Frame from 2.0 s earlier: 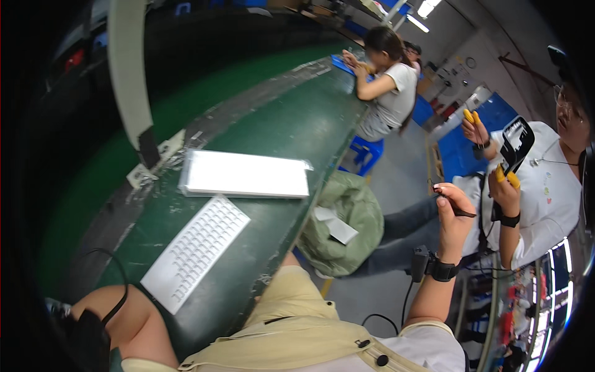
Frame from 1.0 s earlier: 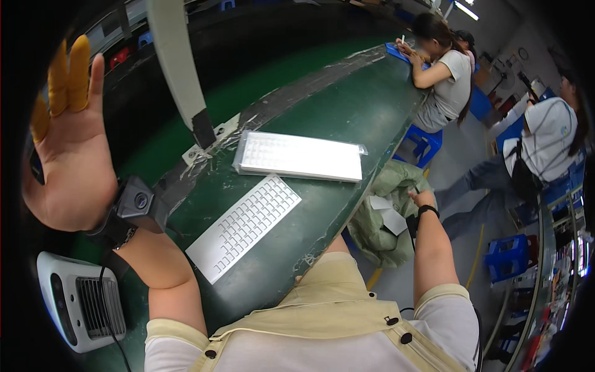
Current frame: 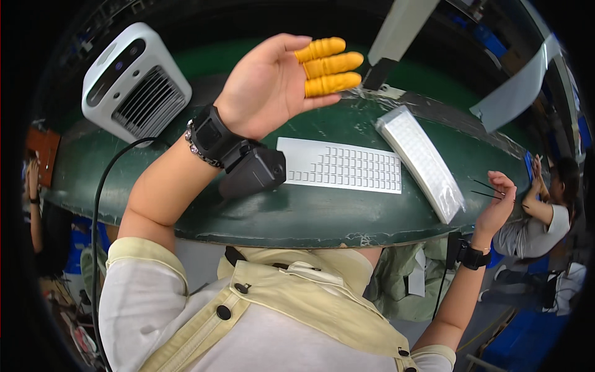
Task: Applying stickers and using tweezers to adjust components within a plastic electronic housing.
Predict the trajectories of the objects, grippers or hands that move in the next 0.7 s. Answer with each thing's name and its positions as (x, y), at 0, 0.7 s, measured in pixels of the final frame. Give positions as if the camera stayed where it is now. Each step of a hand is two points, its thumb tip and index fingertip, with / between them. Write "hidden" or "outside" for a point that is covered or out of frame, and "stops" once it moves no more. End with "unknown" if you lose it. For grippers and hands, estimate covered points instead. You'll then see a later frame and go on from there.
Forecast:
black tweezers: (487, 190) (370, 91)
left hand: (302, 39)/(344, 49) (221, 112)/(253, 117)
right hand: (516, 189)/(496, 182) (395, 81)/(369, 82)

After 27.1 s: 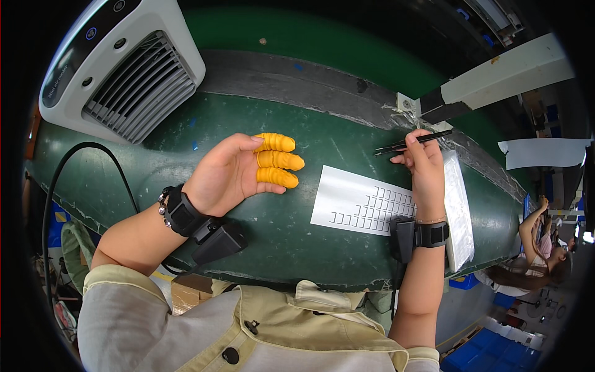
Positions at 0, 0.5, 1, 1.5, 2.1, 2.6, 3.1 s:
black tweezers: (414, 141) (413, 142) (412, 138) (411, 134) stops
right hand: (410, 134)/(410, 134) (410, 136)/(409, 135) (410, 132)/(407, 132) (406, 128)/(405, 129) (404, 125)/(401, 125) (400, 124)/(398, 125) (399, 128)/(398, 129)

